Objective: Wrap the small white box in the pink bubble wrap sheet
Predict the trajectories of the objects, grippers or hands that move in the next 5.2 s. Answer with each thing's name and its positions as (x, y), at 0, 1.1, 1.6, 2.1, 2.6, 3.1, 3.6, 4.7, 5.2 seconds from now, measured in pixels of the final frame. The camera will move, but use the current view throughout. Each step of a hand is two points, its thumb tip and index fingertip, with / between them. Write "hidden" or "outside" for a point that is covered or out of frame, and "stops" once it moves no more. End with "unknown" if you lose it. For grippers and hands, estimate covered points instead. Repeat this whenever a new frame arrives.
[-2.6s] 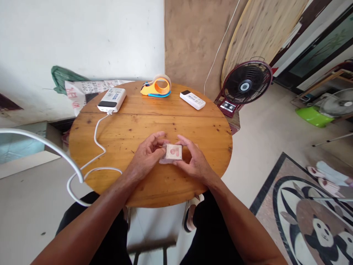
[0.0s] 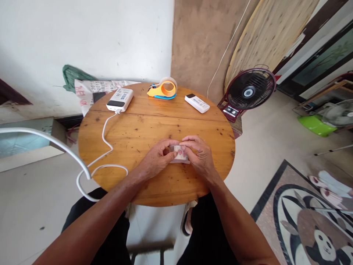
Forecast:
left hand: (178, 153)/(182, 144) (177, 151)/(181, 144) (175, 151)/(179, 143) (176, 151)/(180, 143) (174, 147)/(175, 138) stops
right hand: (184, 146)/(178, 146) (182, 157)/(177, 154) (183, 158)/(185, 148) (181, 158)/(177, 151) (191, 154)/(187, 150) (180, 158)/(178, 147) (189, 155)/(187, 150) (191, 154)/(187, 152) (190, 152)/(187, 148)

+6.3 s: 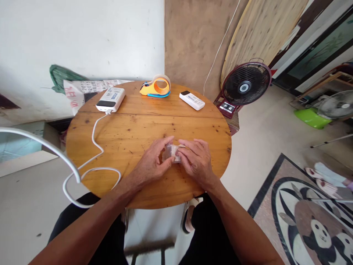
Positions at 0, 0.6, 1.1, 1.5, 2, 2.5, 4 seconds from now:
small white box with red print: (176, 154) (177, 158) (176, 161) (176, 163) (176, 161) (174, 158) (174, 156)
pink bubble wrap sheet: (172, 152) (175, 154) (180, 155) (185, 154) (184, 153) (181, 149) (181, 146)
left hand: (172, 157)/(174, 138) (173, 158)/(174, 140) (178, 167)/(175, 141) (179, 169)/(181, 143) (178, 167)/(178, 143) (177, 163)/(176, 138) (167, 150)/(166, 151)
right hand: (181, 153)/(178, 153) (187, 149)/(183, 150) (198, 137)/(194, 140) (204, 131)/(203, 138) (192, 159)/(187, 142) (189, 141)/(190, 149) (181, 156)/(183, 146)

